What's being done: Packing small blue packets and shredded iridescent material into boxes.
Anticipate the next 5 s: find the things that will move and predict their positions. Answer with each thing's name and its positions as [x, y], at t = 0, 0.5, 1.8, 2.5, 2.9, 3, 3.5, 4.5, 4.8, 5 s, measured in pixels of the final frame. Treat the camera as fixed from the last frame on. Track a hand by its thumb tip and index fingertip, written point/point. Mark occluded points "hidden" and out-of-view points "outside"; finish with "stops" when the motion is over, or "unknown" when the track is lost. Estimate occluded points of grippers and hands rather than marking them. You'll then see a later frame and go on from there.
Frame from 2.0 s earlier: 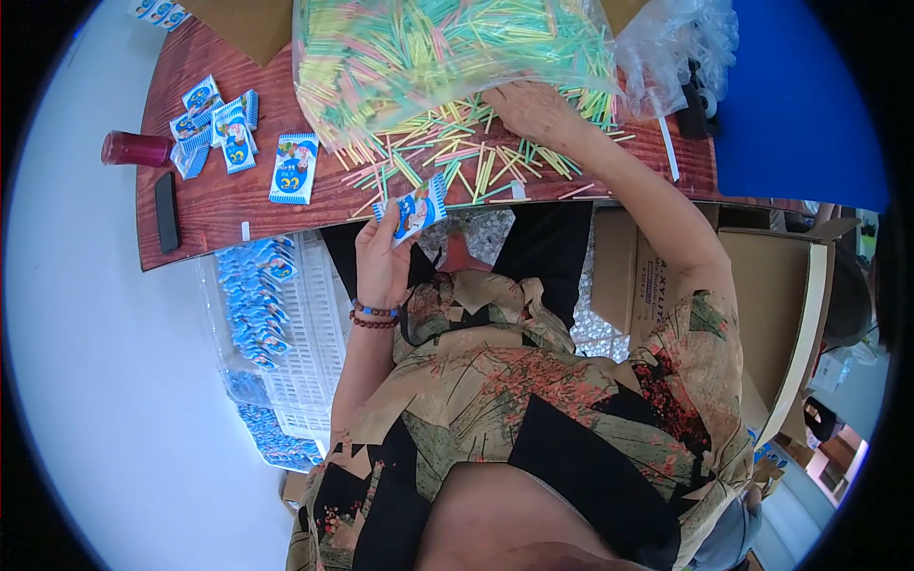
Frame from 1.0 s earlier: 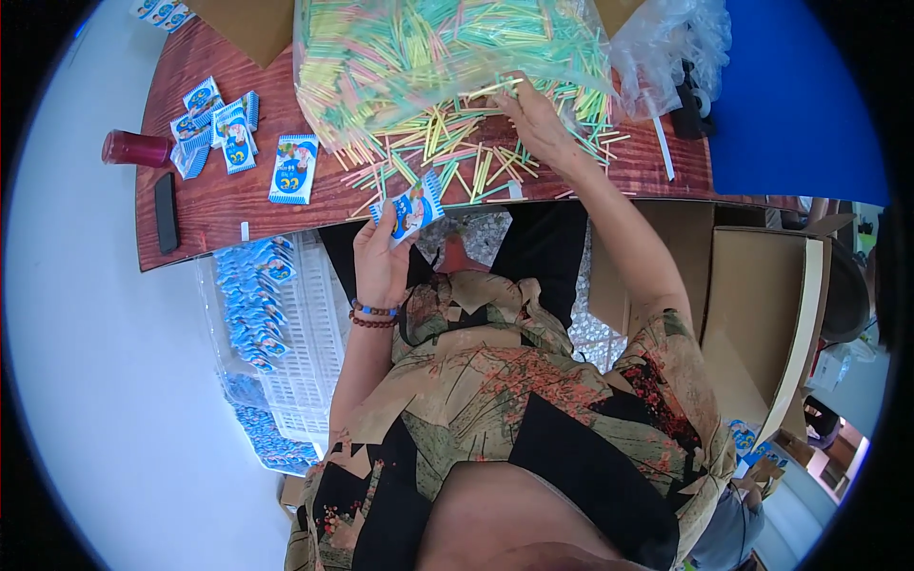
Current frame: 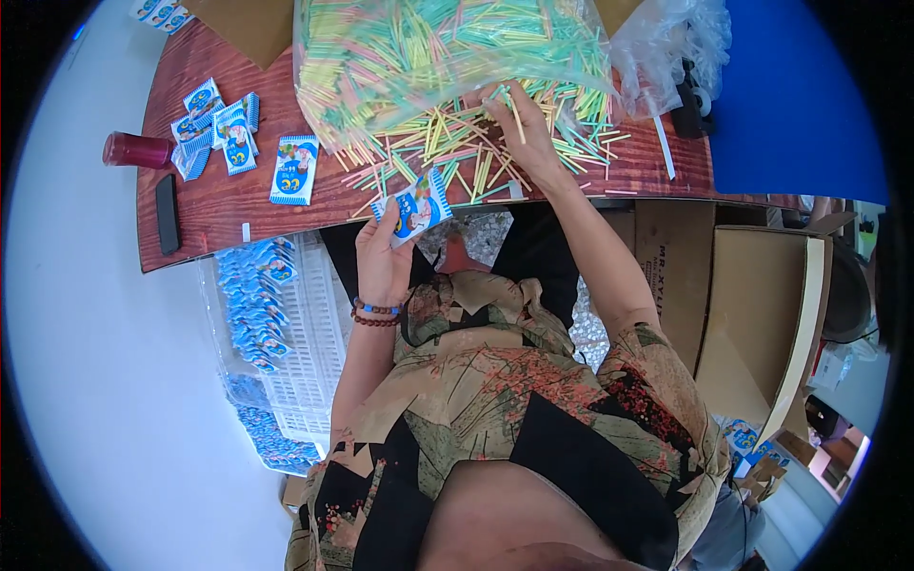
small blue and white packet: [417, 210] [423, 167] [394, 157] [336, 148] [293, 163] [273, 167] [228, 162] stops
small blue and white packet: [294, 170] [294, 170] [294, 170] [294, 170] [294, 170] [294, 170] [294, 170] [284, 165] [336, 160] [360, 174]
bunch of colorful candy straws: [506, 104] [514, 92] [419, 126] hidden hidden hidden hidden hidden hidden hidden
left hand: [389, 204]/[402, 204] [386, 176]/[405, 176] [362, 161]/[377, 143] [317, 166]/[332, 137] [294, 172]/[292, 159] [266, 182]/[262, 171] [224, 185]/[223, 181] [271, 174]/[261, 177] [300, 165]/[293, 153] [324, 175]/[327, 160]
right hand: [486, 105]/[479, 97] [519, 76]/[499, 74] [422, 122]/[401, 91] [393, 60]/[365, 51] [308, 142]/[312, 136] [279, 146]/[283, 144] [234, 133]/[249, 127] [470, 128]/[467, 114] [363, 142]/[356, 137] [376, 156]/[369, 149]

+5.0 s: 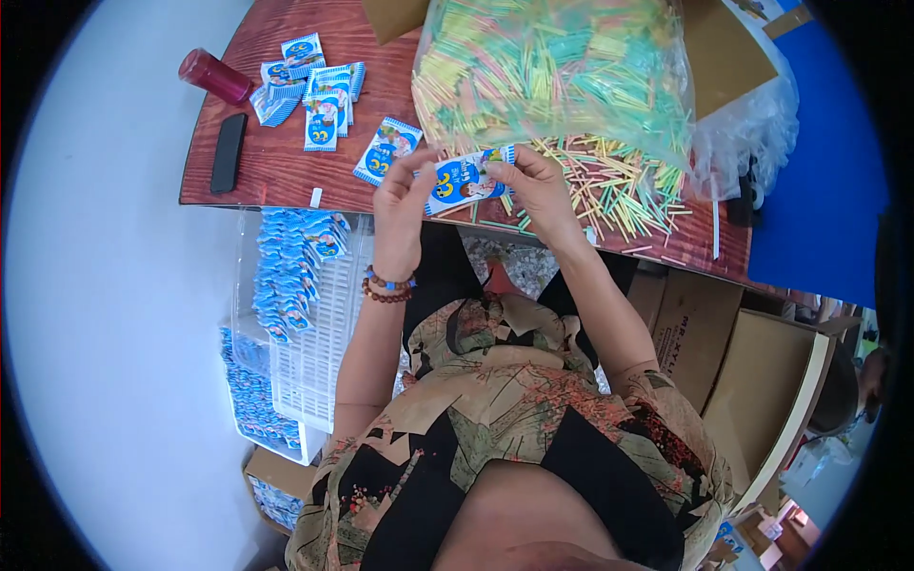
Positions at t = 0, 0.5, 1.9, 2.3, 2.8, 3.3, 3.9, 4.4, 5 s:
small blue and white packet: [467, 180] [498, 196] [494, 218] [505, 226] [486, 225] [482, 224] [482, 221] [484, 220] [487, 213]
bunch of colorful candy straws: hidden hidden hidden hidden hidden hidden [575, 144] [566, 148] [594, 146]
left hand: [434, 169]/[439, 156] [459, 178]/[476, 178] [464, 214]/[474, 211] [469, 214]/[487, 222] [450, 221]/[470, 231] [448, 220]/[466, 229] [450, 218]/[468, 226] [452, 220]/[468, 226] [457, 211]/[474, 217]
right hand: [490, 169]/[482, 159] [534, 211]/[528, 210] [544, 220]/[543, 206] [520, 250]/[515, 233] [550, 201]/[537, 161] [548, 176]/[544, 151] [564, 151]/[561, 139] [561, 154]/[559, 150] [586, 143]/[581, 141]

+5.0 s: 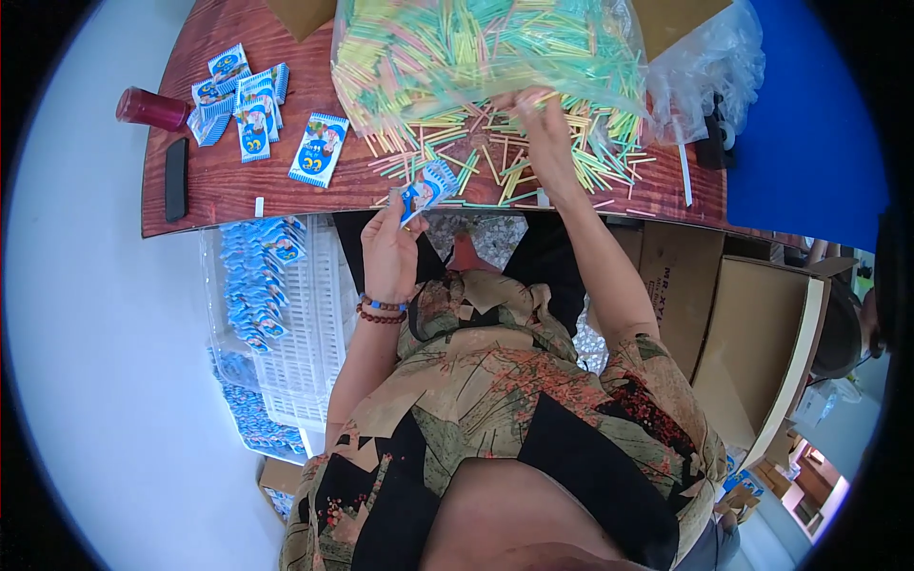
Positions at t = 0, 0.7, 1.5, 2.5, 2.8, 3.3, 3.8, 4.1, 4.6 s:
small blue and white packet: [424, 193] [449, 152] [430, 150] [339, 156] [316, 167] [252, 142] stops
small blue and white packet: [318, 150] [318, 150] [318, 150] [318, 150] [318, 150] [318, 150] [329, 146] [315, 140] [359, 161]
bunch of colorful candy straws: [531, 103] [507, 109] [446, 129] hidden hidden hidden hidden hidden hidden
left hand: [392, 196]/[411, 199] [413, 161]/[436, 167] [401, 158]/[424, 153] [324, 168]/[325, 147] [314, 170]/[307, 155] [257, 172]/[236, 171] [322, 164]/[295, 162] [308, 160]/[295, 162] [327, 166]/[321, 164]
right hand: [522, 100]/[516, 100] [528, 93]/[516, 86] [469, 94]/[422, 102] [343, 148]/[343, 147] [320, 144]/[322, 143] [254, 121]/[261, 118] [367, 143]/[373, 134] [479, 129]/[481, 122] [390, 131]/[392, 127]

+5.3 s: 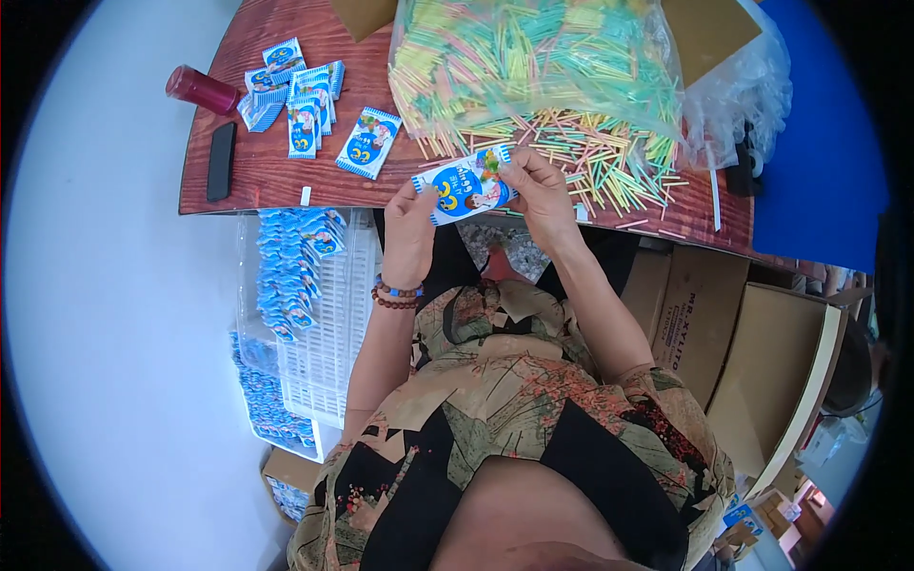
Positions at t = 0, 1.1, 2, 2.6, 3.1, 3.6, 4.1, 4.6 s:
small blue and white packet: [466, 186] [491, 204] [492, 208] [473, 204] stops
left hand: [426, 182]/[439, 172] [470, 198]/[479, 192] [461, 199]/[476, 205] [443, 201]/[458, 205] stops
right hand: [505, 167]/[504, 172] [512, 199]/[507, 199] [537, 232]/[525, 214] [564, 170]/[563, 117] [576, 154]/[568, 131] [577, 143]/[575, 127] [580, 136]/[578, 113] [570, 125]/[566, 112]

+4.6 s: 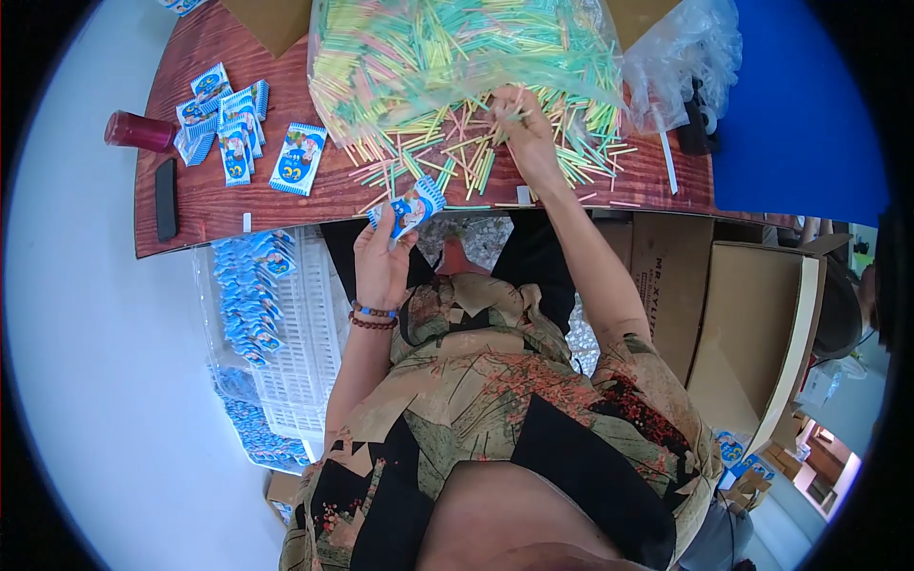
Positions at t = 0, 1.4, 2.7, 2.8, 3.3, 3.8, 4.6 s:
small blue and white packet: [410, 208] [434, 180] [419, 174] [412, 174] [402, 176] [406, 174] [366, 177]
bunch of colorful candy straws: [510, 111] [507, 115] [434, 148] [426, 146] [410, 149] hidden hidden
left hand: [384, 209]/[397, 209] [402, 183]/[419, 185] [393, 176]/[410, 165] [388, 177]/[407, 164] [378, 182]/[396, 172] [380, 179]/[401, 170] [352, 180]/[374, 156]
right hand: [500, 108]/[494, 95] [520, 100]/[501, 92] [500, 110]/[446, 93] [507, 98]/[475, 95] [498, 115]/[496, 109] [497, 124]/[498, 119] [391, 168]/[373, 152]

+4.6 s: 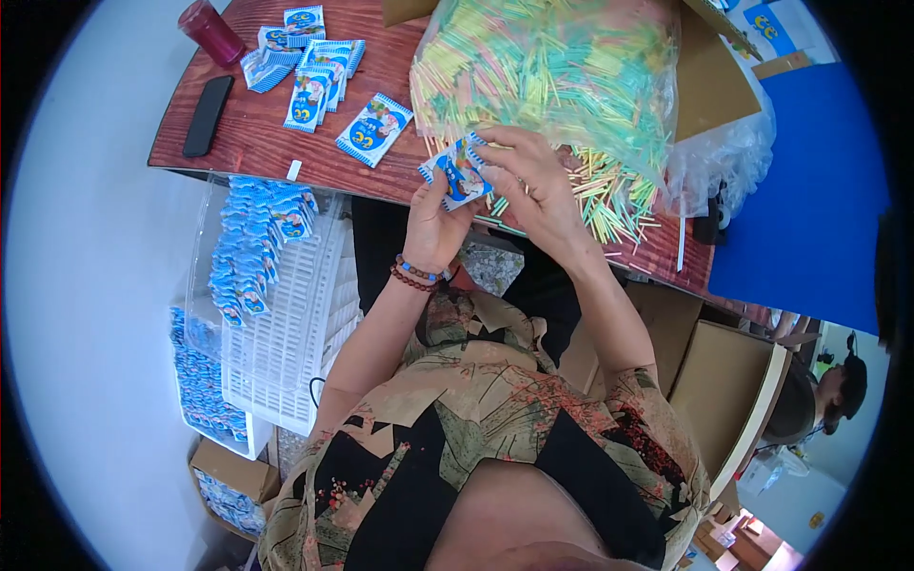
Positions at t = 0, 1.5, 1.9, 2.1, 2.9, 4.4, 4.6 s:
small blue and white packet: [460, 171] [320, 97] [326, 90] [321, 93] [313, 100] stops
small blue and white packet: [374, 128] [374, 128] [376, 134] [373, 140] [375, 120] [436, 85] [461, 144]
left hand: [435, 169]/[459, 156] [337, 121]/[299, 96] [343, 112]/[300, 90] [339, 113]/[295, 92] [353, 138]/[336, 130] [336, 133]/[325, 133] [348, 147]/[312, 135]
right hand: [495, 173]/[484, 152] [363, 90]/[368, 78] [398, 131]/[397, 99] [392, 122]/[397, 103] [402, 92]/[407, 90] [469, 86]/[464, 92] [492, 144]/[492, 148]

